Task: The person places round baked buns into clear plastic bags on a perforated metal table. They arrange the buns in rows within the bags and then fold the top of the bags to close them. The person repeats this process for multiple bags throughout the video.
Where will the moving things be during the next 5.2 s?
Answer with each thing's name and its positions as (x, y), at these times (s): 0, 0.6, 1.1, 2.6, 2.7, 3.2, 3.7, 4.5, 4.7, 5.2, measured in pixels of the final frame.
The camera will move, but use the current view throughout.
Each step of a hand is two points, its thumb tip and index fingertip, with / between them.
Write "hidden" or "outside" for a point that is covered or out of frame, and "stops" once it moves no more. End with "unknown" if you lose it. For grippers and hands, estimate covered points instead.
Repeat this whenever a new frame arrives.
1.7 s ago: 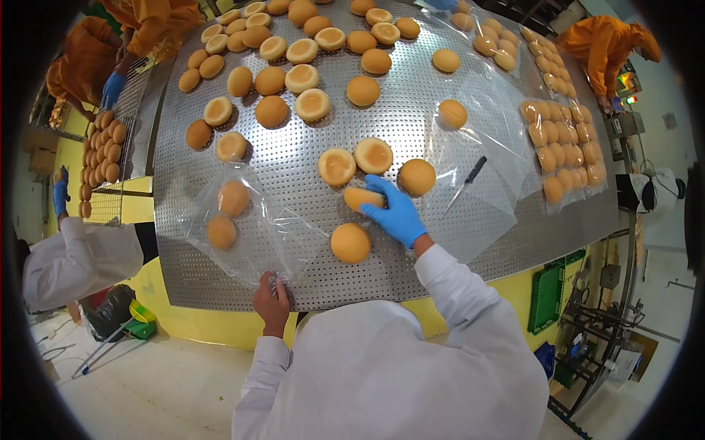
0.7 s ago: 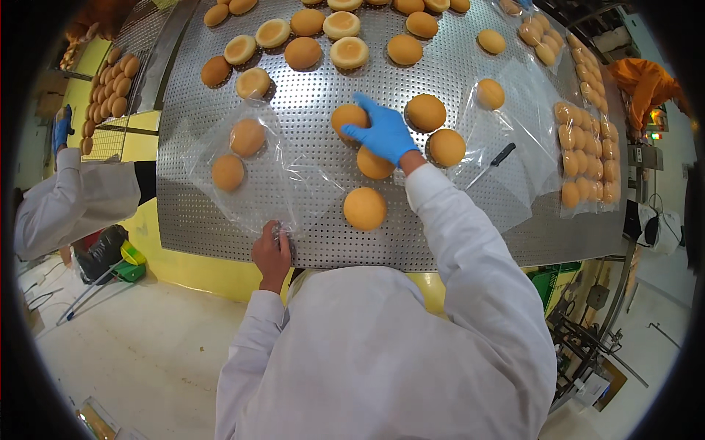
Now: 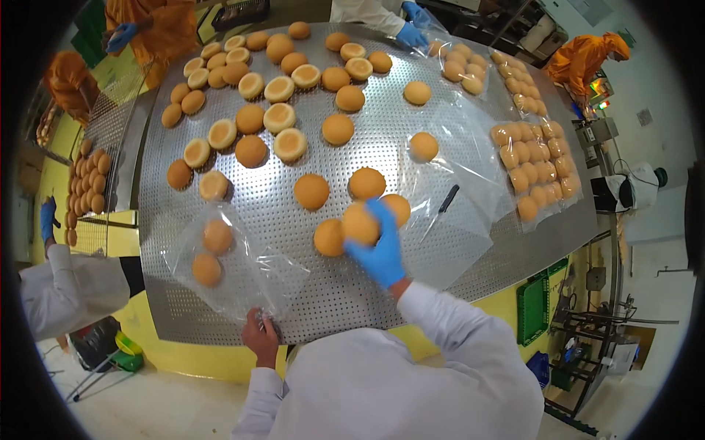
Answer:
round golden bun: (360, 224) (404, 103) hidden hidden hidden hidden hidden hidden hidden hidden
round golden bun: (222, 134) (222, 134) (222, 134) (236, 138) (236, 152) stops
round golden bun: hidden hidden (230, 108) hidden (252, 114) stops
round golden bun: (279, 89) (279, 89) (279, 89) (279, 89) (279, 89) (279, 89) (279, 89) (271, 120) (313, 87) hidden
left hand: (265, 316)/(258, 309) (274, 309)/(265, 302) (281, 314)/(270, 309) (281, 312)/(271, 310) (283, 314)/(273, 311) (281, 312)/(271, 309) (279, 312)/(270, 310) (277, 315)/(267, 311) (275, 314)/(266, 310) (266, 312)/(260, 311)
right hand: (352, 240)/(369, 208) (295, 142)/(301, 116) (298, 94)/(303, 85) (234, 135)/(234, 120) (244, 129)/(241, 112) (196, 160)/(188, 144) (287, 80)/(293, 63) (278, 140)/(274, 114) (312, 114)/(330, 88) (320, 212)/(318, 185)

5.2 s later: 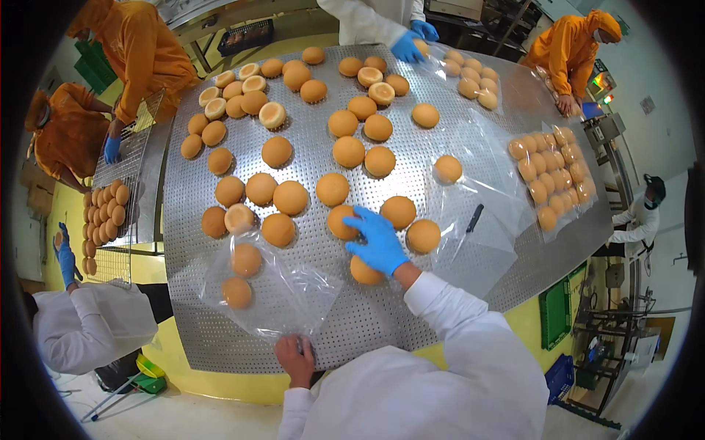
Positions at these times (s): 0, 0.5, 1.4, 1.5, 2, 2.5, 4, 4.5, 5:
clear plastic bag: (270, 286) (253, 296) (247, 308) (246, 307) (229, 341) (226, 351) (280, 301) (275, 300) (276, 313)
round golden bun: (367, 269) (369, 263) (298, 367) (279, 338) (239, 336) (236, 327) (228, 297) stops
round golden bun: (398, 212) (398, 212) (398, 212) (398, 212) (398, 212) (398, 212) (398, 212) (356, 199) (356, 243)
round golden bun: (343, 222) (343, 222) (343, 222) (343, 222) (343, 222) (343, 222) (343, 222) (343, 222) (347, 256)
left hand: (303, 339)/(296, 338) (272, 353)/(271, 353) (279, 355)/(271, 344) (284, 356)/(279, 345) (277, 373)/(273, 363) (283, 382)/(284, 373) (291, 321)/(279, 301) (293, 349)/(291, 344) (290, 360)/(289, 345)
right hand: (352, 240)/(348, 214) (363, 273)/(387, 245) (302, 373)/(287, 348) (279, 350)/(273, 326) (251, 328)/(244, 315) (250, 326)/(241, 318) (358, 343)/(345, 330) (346, 212)/(362, 182) (338, 273)/(352, 229)

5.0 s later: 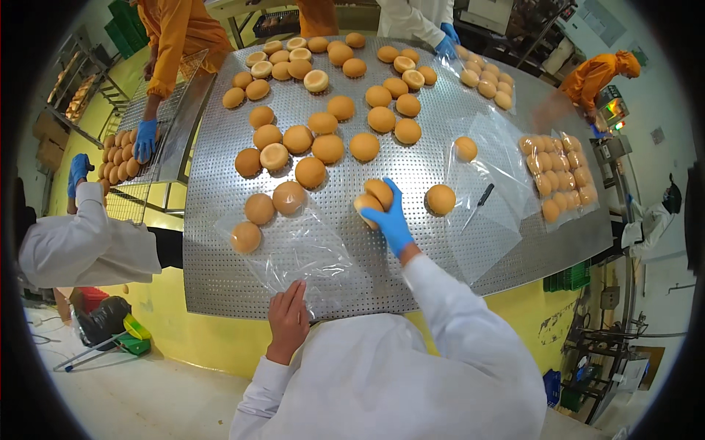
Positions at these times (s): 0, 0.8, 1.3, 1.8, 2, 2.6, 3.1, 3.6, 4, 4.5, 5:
clear plastic bag: (295, 251) (284, 244) (276, 243) (282, 245) (289, 240) (284, 247) (274, 250) (271, 256) (268, 257) (282, 245) (289, 236)
round golden bun: (379, 194) (307, 221) (298, 210) stops
round golden bun: (368, 209) (291, 250) (275, 227) stops
round golden bun: (365, 146) (365, 146) (365, 146) (365, 146) (365, 146) (373, 224) (382, 313) (318, 291) (280, 275) (312, 239) (316, 237)
round golden bun: (328, 148) (328, 148) (328, 148) (328, 148) (328, 152) (362, 143) (364, 290) (263, 262) (254, 255) stops
left hand: (299, 303)/(303, 284) (312, 316)/(325, 294) (316, 318)/(328, 295) (291, 309)/(283, 291) (301, 311)/(299, 305) (309, 319)/(310, 307) (309, 317)/(306, 293) (312, 325)/(314, 302) (308, 331)/(311, 307) (318, 321)/(326, 297) (324, 293)/(313, 272)
right hand: (361, 218)/(376, 184) (294, 265)/(294, 230) (273, 252)/(275, 230) (314, 256)/(304, 254) (330, 159)/(315, 138) (356, 162)/(364, 131) (381, 296)/(363, 263) (285, 283)/(278, 269) (276, 273)/(269, 256) (315, 257)/(323, 228) (396, 176)/(394, 163)

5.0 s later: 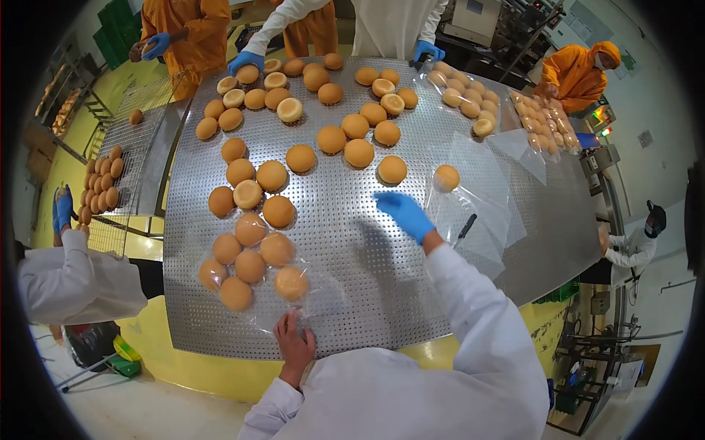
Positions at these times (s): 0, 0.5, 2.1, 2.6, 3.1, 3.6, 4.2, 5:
clear plastic bag: (268, 275) (266, 276) (257, 301) (261, 298) (270, 281) (270, 285) (269, 278) (259, 294)
round golden bun: (359, 153) hidden (274, 325) (253, 321) stops
round golden bun: (392, 169) (358, 136) (262, 300) (270, 294) (263, 289) stops
round golden bun: (301, 158) (301, 158) (301, 158) (301, 158) (301, 158) (326, 156) (333, 206) (266, 341)
round golden bun: hidden hidden hidden hidden hidden (306, 173) (323, 232) (352, 317)
left hand: (305, 330)/(293, 311) (306, 333)/(296, 312) (304, 365)/(302, 347) (315, 371)/(321, 351) (312, 343)/(305, 320) (310, 342)/(301, 324) (305, 338)/(300, 328) (300, 340)/(298, 337)
right hand: (375, 215)/(373, 199) (348, 144)/(365, 121) (284, 332)/(277, 309) (265, 326)/(259, 304) (335, 334)/(320, 321) (309, 168)/(324, 149) (326, 221)/(330, 190) (338, 322)/(361, 297)

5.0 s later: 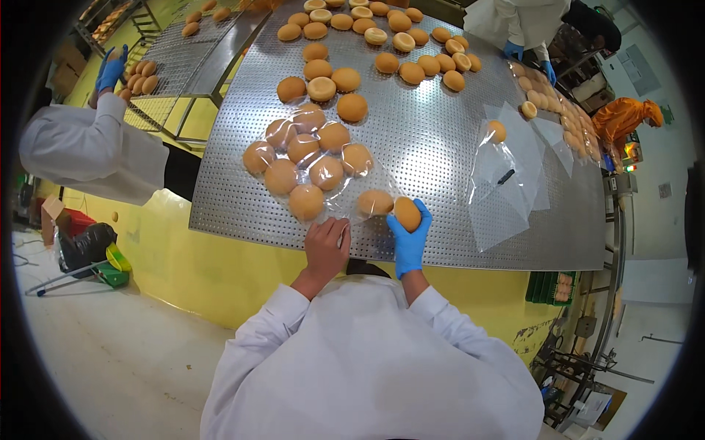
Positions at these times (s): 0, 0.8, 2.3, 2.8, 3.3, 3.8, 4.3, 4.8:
clear plastic bag: (319, 170) (319, 171) (325, 158) (309, 171) (307, 180) (302, 178) (294, 182) (293, 175)
round golden bun: (259, 157) (259, 157) (259, 157) (259, 157) (259, 157) (259, 157) (231, 189) (230, 187)
round golden bun: (334, 136) (334, 136) (334, 136) (334, 136) (334, 136) (334, 136) (290, 141) (290, 140)
round golden bun: (303, 150) (303, 150) (303, 150) (303, 150) (303, 150) (303, 150) (268, 166) (270, 165)
round golden bun: (356, 159) (356, 159) (356, 159) (356, 159) (356, 159) (356, 159) (317, 151) (319, 151)
round golden bun: (281, 176) (281, 176) (281, 176) (281, 176) (281, 176) (281, 176) (259, 199) (259, 199)
round golden bun: (306, 201) (306, 201) (306, 201) (306, 201) (306, 201) (306, 201) (290, 211) (290, 212)
round golden bun: (327, 173) (327, 173) (327, 173) (327, 173) (327, 173) (327, 173) (298, 177) (299, 177)
round golden bun: (376, 202) (376, 202) (376, 202) (376, 202) (376, 202) (376, 202) (329, 191) (328, 191)
round golden bun: (407, 213) (376, 184) (368, 178) (368, 178) (368, 178) (368, 178) (345, 164) (349, 163)
round golden bun: hidden hidden (376, 223) (330, 226) (319, 224) stops
left hand: (346, 230)/(346, 225) (353, 240)/(355, 234) (350, 242)/(346, 245) (347, 253)/(342, 248) (342, 259)/(339, 250) (337, 257)/(334, 242) (347, 255)/(344, 234) (351, 252)/(343, 229)
right hand: (387, 222)/(412, 203) (365, 192)/(382, 168) (377, 243)/(373, 208) (351, 241)/(343, 220) (368, 213)/(389, 191) (378, 179)/(377, 180) (381, 172)/(376, 176) (347, 211)/(348, 215)

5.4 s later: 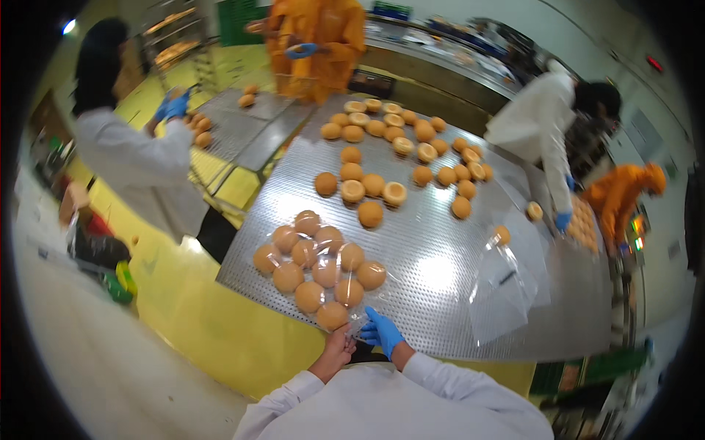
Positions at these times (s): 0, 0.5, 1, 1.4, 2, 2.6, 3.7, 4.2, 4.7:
clear plastic bag: (319, 273) (346, 298) (506, 319) (566, 332) (596, 283) stops
clear plastic bag: (504, 277) (504, 277) (504, 277) (504, 277) (504, 277) (498, 284) (391, 276) (343, 290) (329, 264)
round golden bun: (268, 260) (290, 291) (463, 289) (567, 301) (595, 257) hidden hidden hidden hidden
round golden bun: (371, 274) (398, 287) (541, 328) (570, 362) (599, 304) hidden hidden hidden hidden
round golden bun: (332, 317) (355, 336) (494, 362) (544, 355) (586, 290) hidden hidden hidden hidden
left hand: (348, 321)/(346, 333) (292, 313)/(317, 300) (444, 299)/(452, 297) (542, 303)/(538, 292) (469, 339)/(474, 324) (473, 337)/(479, 326) (368, 274)/(370, 264) (313, 294)/(309, 286) (337, 305)/(332, 279)
right hand: (367, 308)/(363, 319) (372, 311)/(371, 308) (511, 355)/(512, 357) (545, 362)/(548, 361) (560, 316)/(558, 317) (496, 297)/(500, 283) (410, 314)/(414, 294) (388, 306)/(381, 295) (396, 201)/(401, 191)

